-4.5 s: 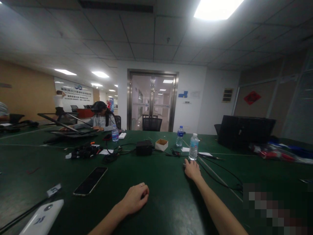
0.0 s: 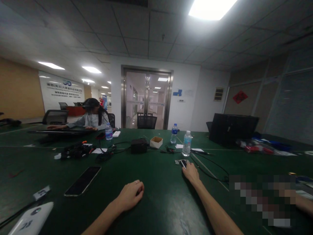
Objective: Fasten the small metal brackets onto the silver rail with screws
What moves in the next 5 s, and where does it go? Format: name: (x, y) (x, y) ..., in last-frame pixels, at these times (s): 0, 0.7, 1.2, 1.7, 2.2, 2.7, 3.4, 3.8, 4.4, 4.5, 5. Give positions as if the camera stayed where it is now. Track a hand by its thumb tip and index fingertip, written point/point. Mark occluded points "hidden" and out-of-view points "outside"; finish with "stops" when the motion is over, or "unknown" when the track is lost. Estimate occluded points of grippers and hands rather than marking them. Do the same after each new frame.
silver rail: (184, 164) (185, 162) (183, 161) (184, 163) (187, 160) (187, 161) (147, 204) (146, 207) stops
left hand: (141, 193)/(143, 194) (142, 193)/(144, 193) (142, 193)/(143, 193) (141, 193)/(144, 193) (142, 193)/(144, 194) (141, 194)/(144, 193) (141, 190)/(145, 187) (143, 191)/(147, 190) stops
right hand: (185, 167)/(187, 166) (189, 166)/(188, 163) (188, 167)/(184, 160) (185, 163)/(185, 163) (189, 161)/(187, 164) (190, 162)/(188, 165) (150, 189)/(150, 188) (153, 191)/(151, 190) (189, 168)/(194, 163) (188, 168)/(194, 164) (185, 167)/(190, 161)

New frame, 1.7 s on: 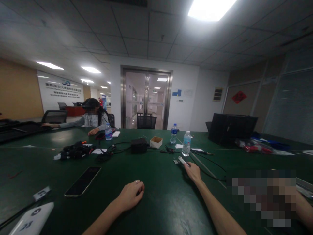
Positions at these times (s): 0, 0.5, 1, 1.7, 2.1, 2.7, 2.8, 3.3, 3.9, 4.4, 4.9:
silver rail: (184, 163) (186, 160) (187, 161) (148, 204) (147, 207) (149, 209) stops
bunch of small metal brackets: (177, 162) (177, 162) (177, 162) (177, 162) (177, 162) (177, 162) (177, 162) (177, 162) (170, 168) (164, 174) (164, 172)
left hand: (142, 193)/(144, 193) (142, 193)/(144, 193) (142, 194)/(144, 193) (141, 189)/(146, 187) (143, 191)/(147, 190) (145, 193)/(149, 191) stops
right hand: (185, 163)/(185, 163) (189, 161)/(187, 164) (190, 161)/(188, 164) (151, 189)/(150, 188) (153, 190)/(151, 189) (188, 167)/(194, 163) (188, 167)/(193, 163) (185, 167)/(190, 161) (172, 161)/(178, 155) (167, 168)/(167, 161) (175, 157)/(179, 153)

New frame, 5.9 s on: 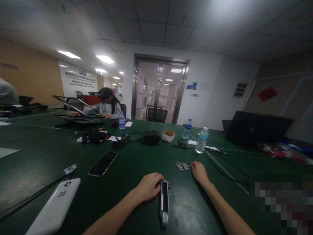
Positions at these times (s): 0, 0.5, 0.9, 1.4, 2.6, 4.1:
right hand: (192, 166)/(190, 167) (187, 169)/(186, 170) (185, 173)/(184, 174) (188, 173)/(184, 171) (175, 186)/(172, 185) (185, 178)/(184, 177)

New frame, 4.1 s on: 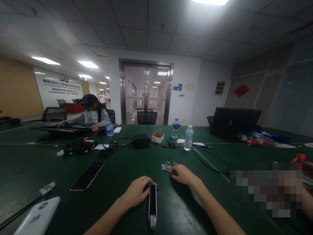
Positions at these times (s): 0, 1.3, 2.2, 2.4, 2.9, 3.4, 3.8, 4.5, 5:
right hand: (173, 176)/(172, 176) (161, 184)/(160, 184) (160, 187)/(158, 186) (158, 187)/(157, 185) (173, 171)/(169, 167) (173, 169)/(171, 170) (165, 177)/(162, 177) (162, 187)/(159, 187) (160, 187)/(157, 185)

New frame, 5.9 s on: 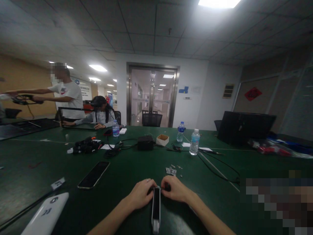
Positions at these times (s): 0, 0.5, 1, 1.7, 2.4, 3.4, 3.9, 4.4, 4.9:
right hand: (163, 191)/(163, 190) (169, 175)/(169, 177) (184, 170)/(181, 168) (185, 173)/(185, 176) (183, 175)/(185, 179) (167, 190)/(166, 189) (165, 190)/(164, 189) (165, 190)/(164, 189) (165, 193)/(164, 189)

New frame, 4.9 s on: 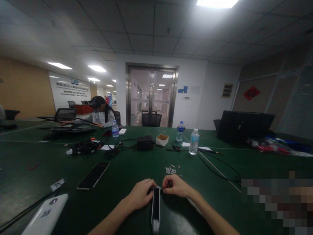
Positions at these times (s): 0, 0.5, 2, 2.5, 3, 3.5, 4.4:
right hand: (165, 193)/(164, 189) (163, 193)/(163, 189) (162, 191)/(163, 190) (163, 192)/(162, 189) (163, 192)/(162, 190) (162, 191)/(162, 190) (181, 170)/(179, 165)

